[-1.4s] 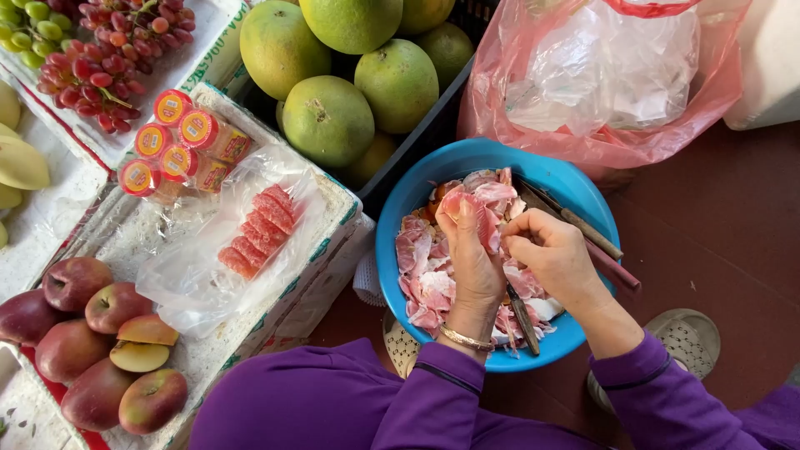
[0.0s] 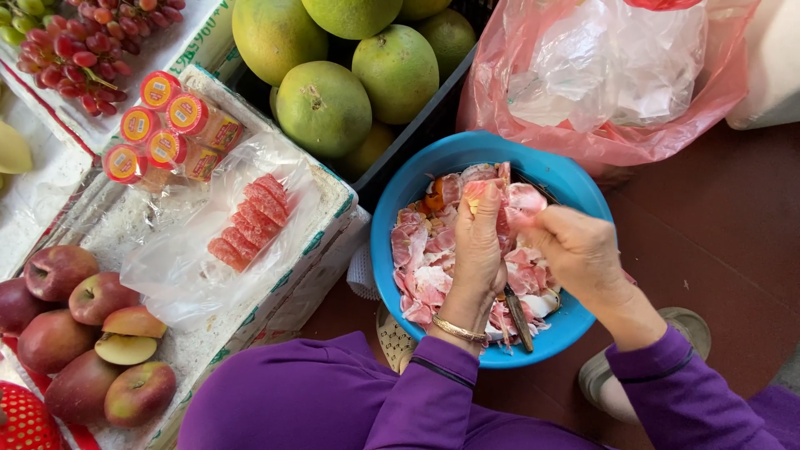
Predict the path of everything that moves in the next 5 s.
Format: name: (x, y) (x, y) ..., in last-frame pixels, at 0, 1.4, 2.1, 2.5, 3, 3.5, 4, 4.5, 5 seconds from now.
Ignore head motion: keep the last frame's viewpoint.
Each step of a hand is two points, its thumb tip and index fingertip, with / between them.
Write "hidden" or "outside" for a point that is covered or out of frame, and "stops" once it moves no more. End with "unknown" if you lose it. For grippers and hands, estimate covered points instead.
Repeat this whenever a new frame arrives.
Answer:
peeled pink pomelo segment: (490, 206) (493, 208) (483, 192) (529, 194) (535, 197) (536, 209) (537, 223) (528, 208) (517, 217)
left hand: (491, 185)/(488, 180) (488, 190)/(495, 182) (477, 196)/(465, 188) (521, 207)/(493, 183) (527, 210)/(512, 185) (520, 213)/(528, 174) (524, 205)/(541, 190) (537, 210)/(528, 182) (502, 193)/(515, 185)
right hand: (522, 228)/(527, 238) (520, 235)/(524, 220) (524, 252)/(526, 222) (557, 198)/(562, 186) (575, 188)/(568, 181) (568, 202)/(558, 199) (572, 204)/(564, 201) (544, 204)/(542, 192) (559, 213)/(566, 216)

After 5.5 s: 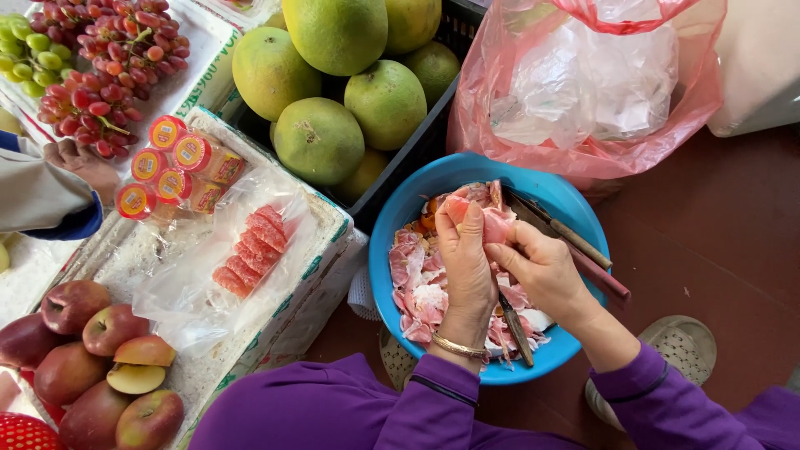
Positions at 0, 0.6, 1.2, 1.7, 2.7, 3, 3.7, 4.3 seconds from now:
peeled pink pomelo segment: (478, 217) (473, 233) (484, 219) (480, 227) (473, 225) (473, 223) (474, 225) (468, 221)
left hand: (470, 203)/(460, 191) (469, 207)/(477, 191) (466, 211)/(471, 187) (465, 208)/(476, 200) (454, 207)/(462, 194) (453, 209)/(462, 194) (453, 209)/(464, 200) (454, 209)/(464, 191)
right hand: (488, 242)/(492, 249) (623, 168)/(630, 173) (490, 232)/(493, 223) (497, 233)/(492, 230) (493, 250)/(491, 244) (487, 260)/(482, 257) (489, 260)/(480, 251) (496, 250)/(498, 254)

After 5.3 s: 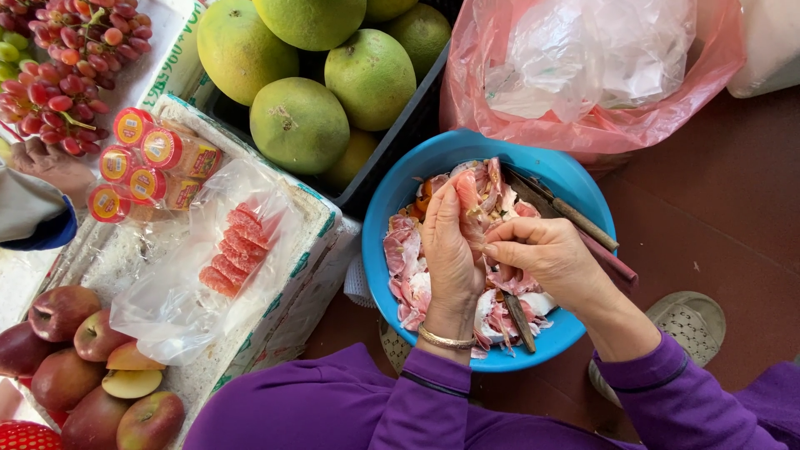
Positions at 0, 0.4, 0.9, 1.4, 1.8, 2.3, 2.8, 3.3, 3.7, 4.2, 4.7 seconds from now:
peeled pink pomelo segment: (470, 207) (475, 204) (485, 206) (469, 204) (468, 205) (471, 205) (475, 217) (493, 221) (495, 213) (468, 206) (455, 200)
small knife with dark blade and wooden handle: (518, 318) (518, 318) (518, 318) (518, 318) (518, 318) (518, 318) (518, 318) (518, 318) (518, 318) (516, 298) (572, 261)
left hand: (446, 190)/(456, 175) (461, 193)/(472, 171) (470, 199)/(480, 170) (451, 197)/(459, 177) (446, 200)/(453, 183) (456, 198)/(465, 180) (453, 195)/(461, 176) (477, 196)/(485, 198) (467, 186)/(478, 169) (424, 183)/(463, 157) (412, 172)/(455, 156)
right hand: (488, 253)/(484, 247) (488, 252)/(486, 247) (484, 252)/(486, 249) (488, 245)/(493, 248) (509, 241)/(504, 235) (488, 246)/(495, 244) (526, 219)/(516, 188) (506, 228)/(500, 209) (508, 216)/(518, 200) (512, 306)/(511, 266) (587, 249)/(567, 252)

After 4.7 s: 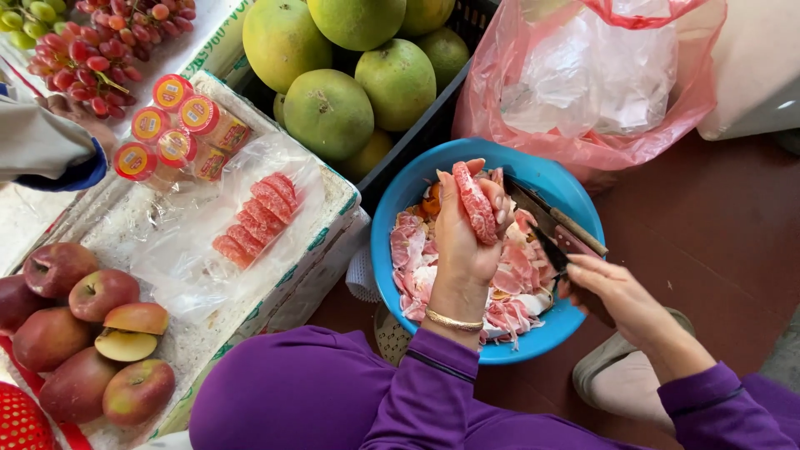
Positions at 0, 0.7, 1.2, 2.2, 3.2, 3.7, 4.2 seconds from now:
peeled pink pomelo segment: (475, 202) (491, 209) (496, 208) (508, 218) (521, 229) (527, 229) (507, 224)
small knife with dark blade and wooden handle: (569, 273) (573, 262) (549, 278) (551, 286) (561, 268) (568, 269) (565, 274)
left hand: (440, 173)/(480, 163) (455, 184)/(493, 194) (460, 188)/(498, 200) (470, 195)/(513, 218) (506, 205)/(526, 210) (512, 201)/(531, 214) (486, 189)/(517, 204)
right hand: (577, 268)/(558, 270) (583, 271)/(569, 229) (544, 315)/(547, 235) (542, 323)/(544, 246) (558, 309)/(544, 250) (577, 311)/(555, 250) (564, 311)/(553, 236)

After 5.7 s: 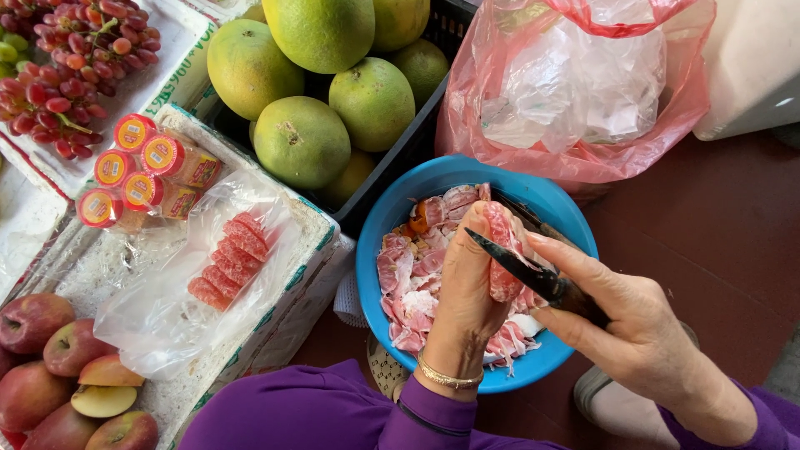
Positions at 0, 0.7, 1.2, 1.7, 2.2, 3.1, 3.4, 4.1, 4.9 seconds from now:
peeled pink pomelo segment: (502, 250) (506, 253) (471, 236) (448, 235) (399, 226) (162, 248) (147, 302) (164, 293) (159, 308)
small knife with dark blade and wooden handle: (548, 284) (595, 264) (576, 289) (361, 340) stops
clear plastic bag: (200, 273) (200, 273) (200, 273) (200, 273) (200, 273) (200, 273) (200, 273) (158, 268) (198, 246)
left hand: (480, 213)/(504, 227) (489, 223)/(507, 233) (437, 199)/(475, 212) (409, 212)/(427, 208) (361, 214)/(383, 216) outside/(29, 330) (28, 337)/outside (61, 357)/(25, 321) (108, 326)/(88, 308)
right hand: (549, 326)/(536, 247) (600, 302)/(579, 227) (576, 316)/(554, 248) (507, 301)/(516, 294) (415, 245)/(408, 199) (153, 234)/(142, 231) (136, 286)/(137, 290) (148, 312)/(159, 279) (151, 320)/(147, 292)

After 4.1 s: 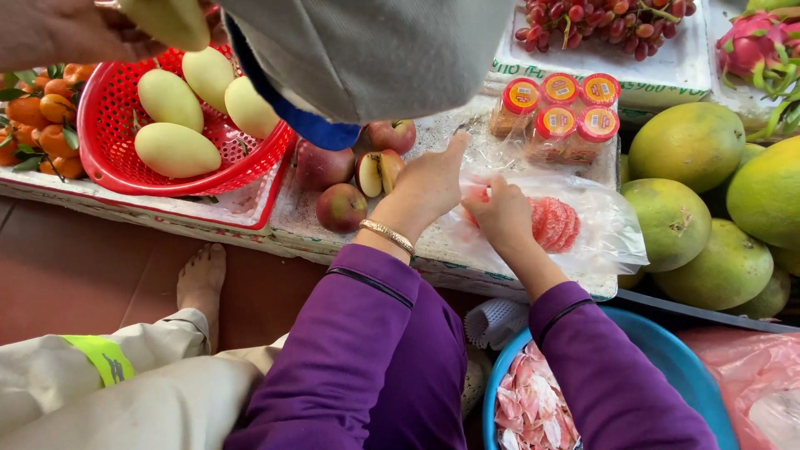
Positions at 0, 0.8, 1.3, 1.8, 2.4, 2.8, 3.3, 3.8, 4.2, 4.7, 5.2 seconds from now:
peeled pink pomelo segment: (478, 202) (479, 215) (473, 225) (479, 223) (494, 237) stops
pomelo segment with pale membrane: hidden hidden hidden hidden hidden (663, 437) outside outside outside outside outside
clear plastic bag: (538, 212) (543, 218) (528, 217) (534, 214) (538, 235) stops
left hand: (447, 186)/(460, 140) (449, 184)/(452, 157) (443, 174)/(448, 156) (440, 158)/(451, 145) (552, 172)/(552, 121) (652, 414)/(656, 406) outside outside outside outside outside
right hand: (460, 200)/(484, 190) (470, 217)/(484, 196) (472, 228)/(475, 206) (477, 229)/(484, 211) (613, 283)/(620, 255) outside outside outside outside outside outside

